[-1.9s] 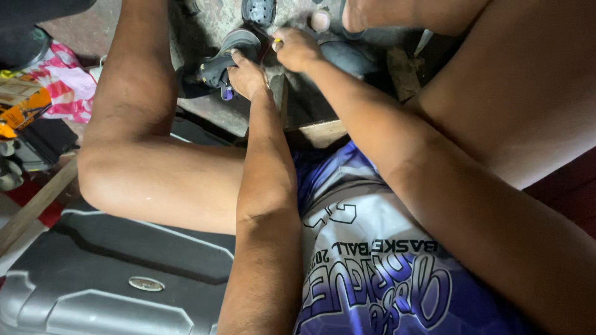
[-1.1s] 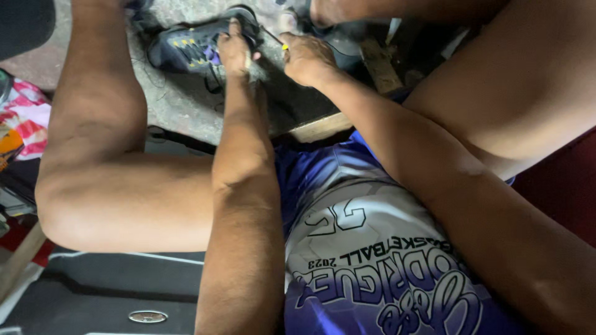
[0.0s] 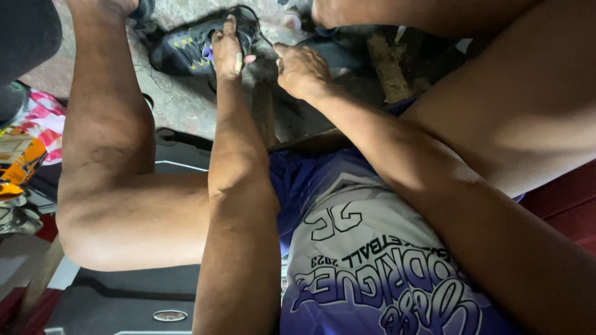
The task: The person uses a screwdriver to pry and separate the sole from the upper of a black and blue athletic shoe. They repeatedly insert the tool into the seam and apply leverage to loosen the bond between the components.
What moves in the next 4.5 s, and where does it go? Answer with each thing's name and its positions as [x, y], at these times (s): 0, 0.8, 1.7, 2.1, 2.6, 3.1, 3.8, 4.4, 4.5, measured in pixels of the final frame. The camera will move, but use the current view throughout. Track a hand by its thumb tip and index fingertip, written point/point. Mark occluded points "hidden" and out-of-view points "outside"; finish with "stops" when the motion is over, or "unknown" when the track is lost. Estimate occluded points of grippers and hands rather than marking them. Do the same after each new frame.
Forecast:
black and blue athletic shoe: [199, 48] [201, 52] [203, 52] [202, 52] [200, 55] [207, 45] [207, 60] [212, 56] [214, 55]
left hand: [227, 17]/[234, 30] [226, 22]/[229, 34] [228, 19]/[234, 30] [228, 22]/[233, 33] [226, 24]/[230, 33] [235, 11]/[239, 22] [231, 29]/[246, 40] [236, 33]/[248, 53] [237, 32]/[247, 52]
right hand: [282, 64]/[277, 54] [276, 54]/[273, 53] [282, 67]/[278, 57] [282, 64]/[276, 56] [276, 57]/[270, 45] [282, 59]/[274, 44] [288, 68]/[276, 50] stops

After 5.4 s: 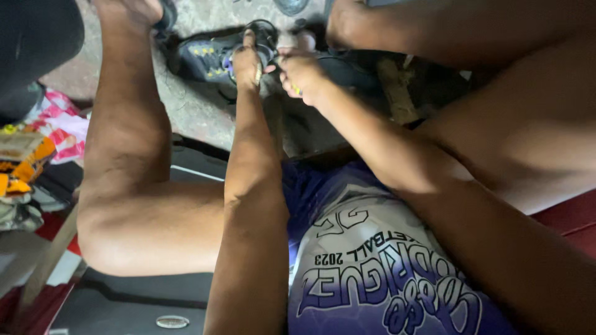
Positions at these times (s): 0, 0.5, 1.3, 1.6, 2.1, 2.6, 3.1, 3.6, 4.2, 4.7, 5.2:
black and blue athletic shoe: [223, 54] [225, 58] [228, 58] [228, 59] [227, 65] [228, 50] [227, 58] [223, 52] [232, 46] [229, 39] [234, 47]
yellow-handled screwdriver: [282, 67] [292, 64] [288, 60] [291, 64] [288, 56] [292, 68] [295, 80] [294, 72] [292, 52] [301, 60] [301, 63]
left hand: [246, 30]/[256, 47] [247, 39]/[261, 56] [251, 33]/[271, 51] [253, 37]/[265, 52] [254, 46]/[263, 68] [260, 48]/[260, 53] [262, 46]/[267, 71] [252, 41]/[259, 61] [265, 49]/[262, 45] [263, 33]/[263, 57] [265, 38]/[270, 62]
right hand: [281, 61]/[277, 52] [296, 72]/[284, 52] [299, 72]/[287, 55] [288, 73]/[280, 60] [299, 64]/[282, 51] [305, 82]/[294, 67] [294, 82]/[288, 71] [303, 82]/[294, 61] [296, 59]/[292, 39] [304, 64]/[294, 48] [306, 67]/[297, 52]

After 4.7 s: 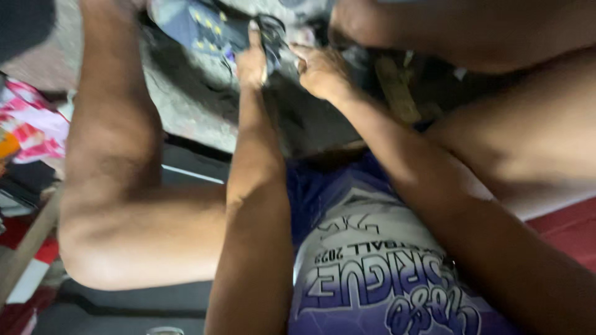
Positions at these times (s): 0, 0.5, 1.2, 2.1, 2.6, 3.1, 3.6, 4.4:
black and blue athletic shoe: [218, 28] [223, 36] [210, 29] [223, 37] [219, 49] [223, 41] [214, 43] [224, 42]
yellow-handled screwdriver: [296, 56] [296, 58] [289, 48] [289, 56] [290, 62] [286, 51] [283, 56] [283, 59]
left hand: [255, 24]/[253, 49] [257, 28]/[261, 55] [249, 22]/[246, 40] [254, 28]/[258, 53] [258, 46]/[263, 64] [262, 42]/[267, 49] [247, 28]/[254, 48] [253, 34]/[261, 56]
right hand: [300, 61]/[289, 43] [302, 64]/[292, 47] [285, 46]/[276, 26] [284, 62]/[278, 46] [296, 67]/[283, 50] [293, 55]/[280, 41] [291, 64]/[279, 51] [285, 59]/[277, 40]

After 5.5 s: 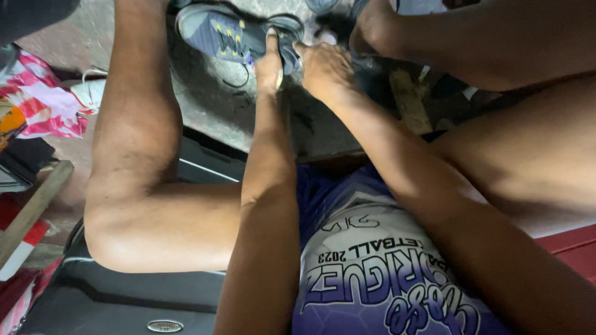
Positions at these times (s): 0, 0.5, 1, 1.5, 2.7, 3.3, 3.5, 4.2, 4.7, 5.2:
black and blue athletic shoe: [238, 37] [235, 35] [239, 39] [236, 39] [236, 38] [230, 32] [231, 33] [223, 65] [193, 128] [294, 231]
yellow-handled screwdriver: [300, 56] [292, 28] [309, 61] [304, 57] [305, 61] [311, 30] [307, 45] [306, 77] [406, 207] [349, 225]
left hand: [270, 32]/[272, 56] [269, 31]/[272, 55] [273, 35]/[272, 59] [270, 30]/[273, 54] [261, 20]/[275, 39] [265, 21]/[268, 40] [263, 22]/[273, 44] [228, 55]/[250, 43] [177, 147]/[208, 95] [191, 241]/[264, 185]
right hand: [311, 62]/[295, 42] [305, 49]/[297, 28] [319, 73]/[306, 52] [308, 63]/[304, 51] [303, 57]/[296, 48] [318, 36]/[303, 27] [307, 45]/[294, 30] [307, 86]/[293, 65] [403, 232]/[373, 198] [327, 273]/[296, 189]

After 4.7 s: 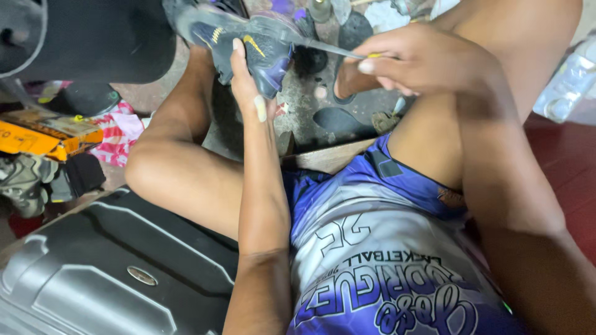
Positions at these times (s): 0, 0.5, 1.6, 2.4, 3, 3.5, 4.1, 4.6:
black and blue athletic shoe: [244, 45] [295, 64] [299, 75] [273, 73] [287, 83] [291, 81] [293, 85] [293, 90]
yellow-handled screwdriver: [365, 57] [327, 19] [311, 27] [318, 29] [322, 84] [321, 81] [319, 87] [319, 98]
left hand: [234, 41]/[258, 35] [231, 59]/[282, 48] [300, 76]/[303, 81] [278, 68]/[262, 90] [292, 73]/[275, 74] [303, 85]/[286, 84] [306, 93]/[291, 92] [309, 95]/[294, 95]
right hand: [363, 69]/[347, 66] [311, 36]/[302, 7] [308, 27]/[315, 44] [313, 37]/[307, 20] [322, 82]/[320, 76] [324, 84]/[321, 76] [323, 92]/[319, 81] [323, 95]/[318, 90]

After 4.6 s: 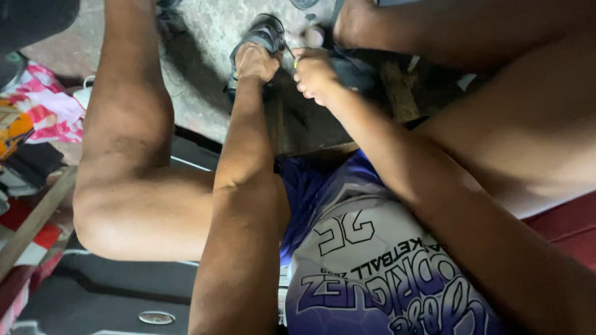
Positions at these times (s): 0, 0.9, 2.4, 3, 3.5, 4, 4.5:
black and blue athletic shoe: [259, 45] [258, 39] [261, 44] [257, 55] [249, 53] [257, 49] [261, 51]
yellow-handled screwdriver: [295, 61] [294, 56] [296, 63] [311, 65] [286, 47] [289, 57] [300, 70]
left hand: [281, 49]/[261, 50] [278, 41]/[258, 40] [279, 46]/[257, 47] [269, 49]/[257, 40] [264, 40]/[255, 29] [274, 47]/[253, 47] [278, 63]/[261, 43]
right hand: [300, 58]/[293, 49] [301, 69]/[295, 45] [305, 78]/[293, 50] [310, 62]/[297, 50] [299, 61]/[283, 42] [301, 74]/[290, 48] [309, 89]/[292, 62]

